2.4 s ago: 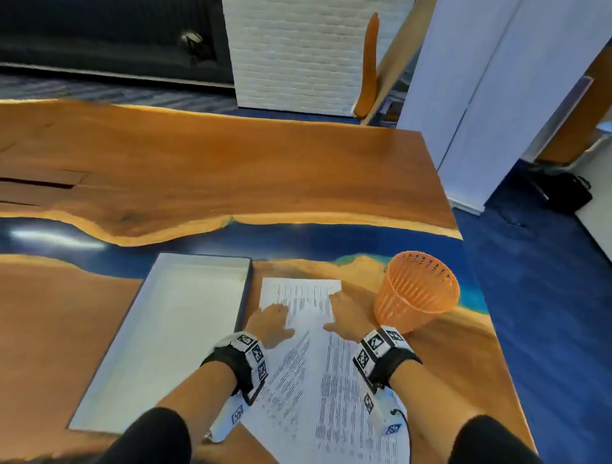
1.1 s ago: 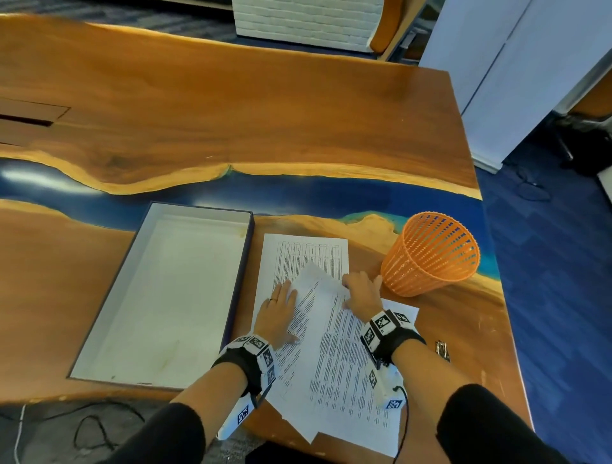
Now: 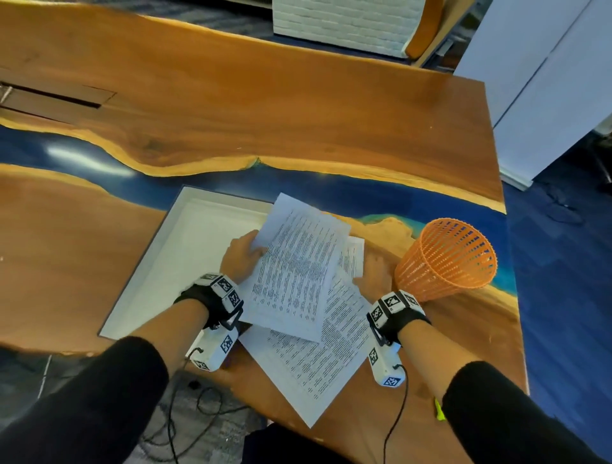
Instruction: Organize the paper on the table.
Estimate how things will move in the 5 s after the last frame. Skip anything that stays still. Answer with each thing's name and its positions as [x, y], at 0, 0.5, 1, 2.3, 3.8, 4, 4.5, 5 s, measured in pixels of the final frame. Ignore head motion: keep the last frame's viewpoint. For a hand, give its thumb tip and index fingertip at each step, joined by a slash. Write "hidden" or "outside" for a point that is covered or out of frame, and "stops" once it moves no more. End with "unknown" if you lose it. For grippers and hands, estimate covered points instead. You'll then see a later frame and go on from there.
printed paper sheet: [295, 266] [286, 256] [281, 243] [311, 245] hidden hidden hidden hidden
printed paper sheet: [316, 356] [316, 356] [343, 352] [317, 268] [293, 211] [286, 210] [282, 214] [270, 233]
printed paper sheet: [350, 260] [350, 260] [350, 260] [350, 260] [350, 260] [350, 260] [316, 266] [349, 182]
left hand: [271, 244]/[263, 244] [257, 238]/[254, 231] [247, 228]/[245, 220] [281, 231]/[283, 220] [263, 215]/[266, 205] [256, 218]/[258, 208] [253, 220]/[255, 208] [252, 223]/[251, 218]
right hand: [352, 274]/[362, 262] [342, 304]/[359, 278] [370, 295]/[362, 295] [341, 219]/[353, 188] [339, 270]/[370, 265] [327, 281]/[366, 270] [344, 268]/[347, 268] [393, 175]/[392, 178]

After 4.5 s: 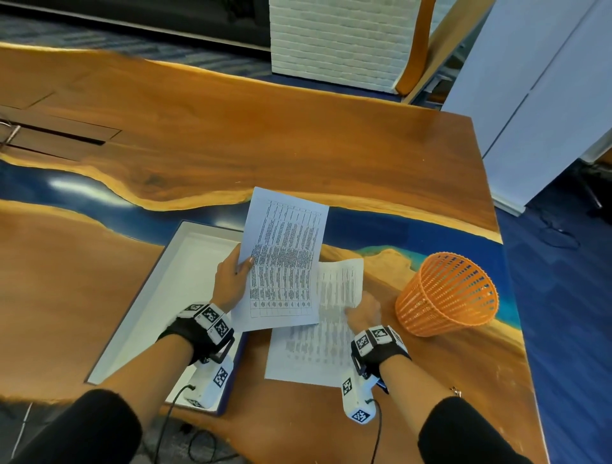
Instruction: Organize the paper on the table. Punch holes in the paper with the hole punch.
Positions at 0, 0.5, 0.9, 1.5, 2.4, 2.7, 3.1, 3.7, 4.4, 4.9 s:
printed paper sheet: [281, 260] [273, 271] [260, 241] hidden hidden hidden hidden hidden hidden hidden
printed paper sheet: [317, 325] [350, 228] [318, 256] [322, 247] [326, 275] [337, 309] [348, 339] [334, 330] [283, 233] [293, 233]
green-handled hole punch: [457, 395] [457, 395] [457, 395] [457, 395] [457, 395] [457, 395] [457, 395] [461, 445] [306, 369] [280, 370]
left hand: [252, 257]/[254, 244] [250, 260]/[249, 254] [282, 258]/[281, 246] [283, 252]/[281, 237] [293, 273]/[295, 263] [306, 299]/[307, 286] [318, 332]/[318, 316] [307, 323]/[306, 307] [256, 238]/[252, 226] [264, 239]/[260, 226]
right hand: [344, 303]/[347, 304] [390, 212]/[389, 215] [356, 242]/[355, 240] [355, 255]/[360, 240] [365, 281]/[366, 271] [379, 319]/[378, 314] [432, 396]/[439, 387] [435, 431]/[469, 431] [294, 365]/[301, 354] [281, 364]/[280, 359]

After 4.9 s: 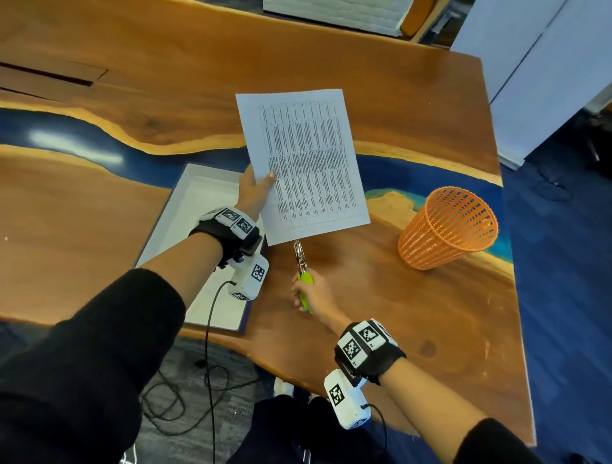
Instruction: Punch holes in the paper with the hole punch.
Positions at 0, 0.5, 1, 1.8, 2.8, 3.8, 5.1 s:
printed paper sheet: [304, 165] [320, 179] [325, 182] [333, 209] [329, 206] [328, 198] [319, 198]
green-handled hole punch: [304, 274] [310, 278] [314, 278] [318, 290] [319, 287] [321, 287] [341, 283]
left hand: [275, 173]/[270, 161] [291, 186]/[287, 174] [295, 187]/[291, 175] [307, 213]/[302, 203] [303, 212]/[297, 200] [300, 206]/[296, 196] [290, 204]/[288, 194]
right hand: [294, 289]/[294, 284] [299, 292]/[299, 287] [301, 293]/[304, 293] [308, 315]/[307, 314] [305, 308]/[313, 264] [313, 307]/[310, 263] [330, 304]/[329, 294]

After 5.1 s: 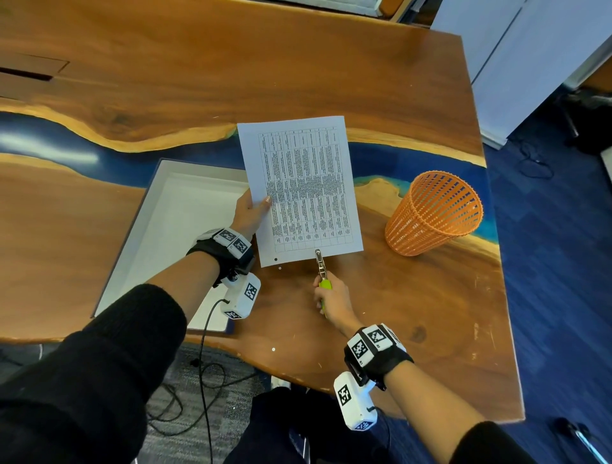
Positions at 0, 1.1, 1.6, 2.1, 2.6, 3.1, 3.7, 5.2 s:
printed paper sheet: [301, 189] [305, 188] [307, 183] [310, 178] [311, 175] [309, 174] [302, 173] [302, 181]
green-handled hole punch: [324, 279] [324, 278] [327, 273] [333, 269] [334, 267] [336, 265] [337, 268] [357, 267]
left hand: [271, 197]/[269, 187] [277, 198]/[274, 188] [278, 194]/[275, 183] [283, 194]/[280, 181] [284, 190]/[280, 177] [283, 189]/[279, 176] [280, 186]/[275, 174] [275, 191]/[272, 178]
right hand: [318, 298]/[317, 288] [318, 303]/[319, 290] [321, 297]/[324, 287] [323, 289]/[324, 274] [325, 282]/[327, 241] [327, 279]/[330, 237] [328, 284]/[331, 239] [346, 289]/[346, 279]

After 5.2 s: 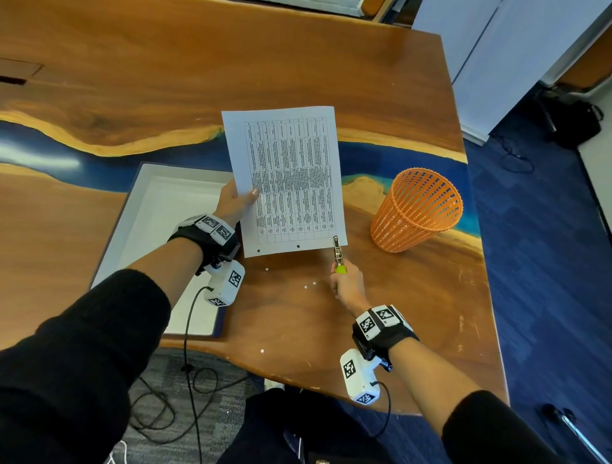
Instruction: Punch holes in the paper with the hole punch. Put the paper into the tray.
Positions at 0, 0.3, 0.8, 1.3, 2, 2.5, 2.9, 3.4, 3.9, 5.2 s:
printed paper sheet: [286, 181] [286, 182] [286, 182] [285, 182] [295, 187] [282, 182] [285, 188] [290, 182] [307, 166] [187, 257]
green-handled hole punch: [340, 265] [340, 265] [341, 262] [342, 259] [350, 268] [379, 277] [415, 291] [409, 298] stops
left hand: [259, 192]/[256, 180] [261, 193]/[256, 179] [261, 193]/[257, 181] [260, 191]/[256, 179] [267, 192]/[264, 181] [255, 188]/[252, 178] [257, 194]/[254, 182] [260, 187]/[259, 176] [268, 178]/[269, 166] [140, 263]/[135, 248]
right hand: [333, 287]/[332, 278] [333, 288]/[333, 279] [331, 283]/[330, 265] [334, 279]/[337, 234] [345, 292]/[339, 242] [370, 284]/[381, 255] [404, 304]/[419, 289] [333, 195]/[344, 180] [349, 176]/[350, 172] [212, 250]/[218, 245]

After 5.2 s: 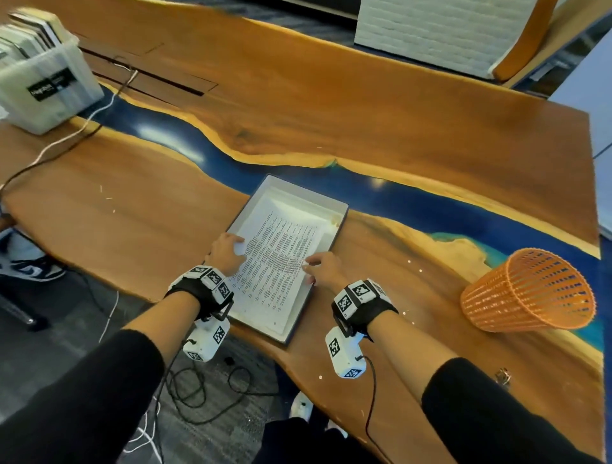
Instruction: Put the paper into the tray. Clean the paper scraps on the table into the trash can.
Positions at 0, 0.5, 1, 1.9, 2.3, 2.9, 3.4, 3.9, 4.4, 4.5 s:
small white paper scraps: [404, 313] [404, 313] [404, 313] [418, 325] [420, 324] [433, 306] [548, 259] hidden hidden hidden
left hand: [245, 257]/[244, 242] [347, 255]/[349, 236] [361, 351]/[386, 286] [358, 350]/[386, 286] [358, 350]/[385, 286] [369, 349]/[386, 285] [370, 325]/[385, 285] [370, 329]/[384, 287] [368, 317]/[384, 290] [367, 322]/[383, 294]
right hand: [304, 265]/[309, 262] [396, 280]/[394, 275] [425, 336]/[424, 327] [414, 327]/[413, 325] [418, 326]/[415, 326] [427, 306]/[424, 308] [533, 261]/[527, 263] [545, 275]/[539, 275] [438, 267]/[435, 268] [427, 288]/[424, 289]

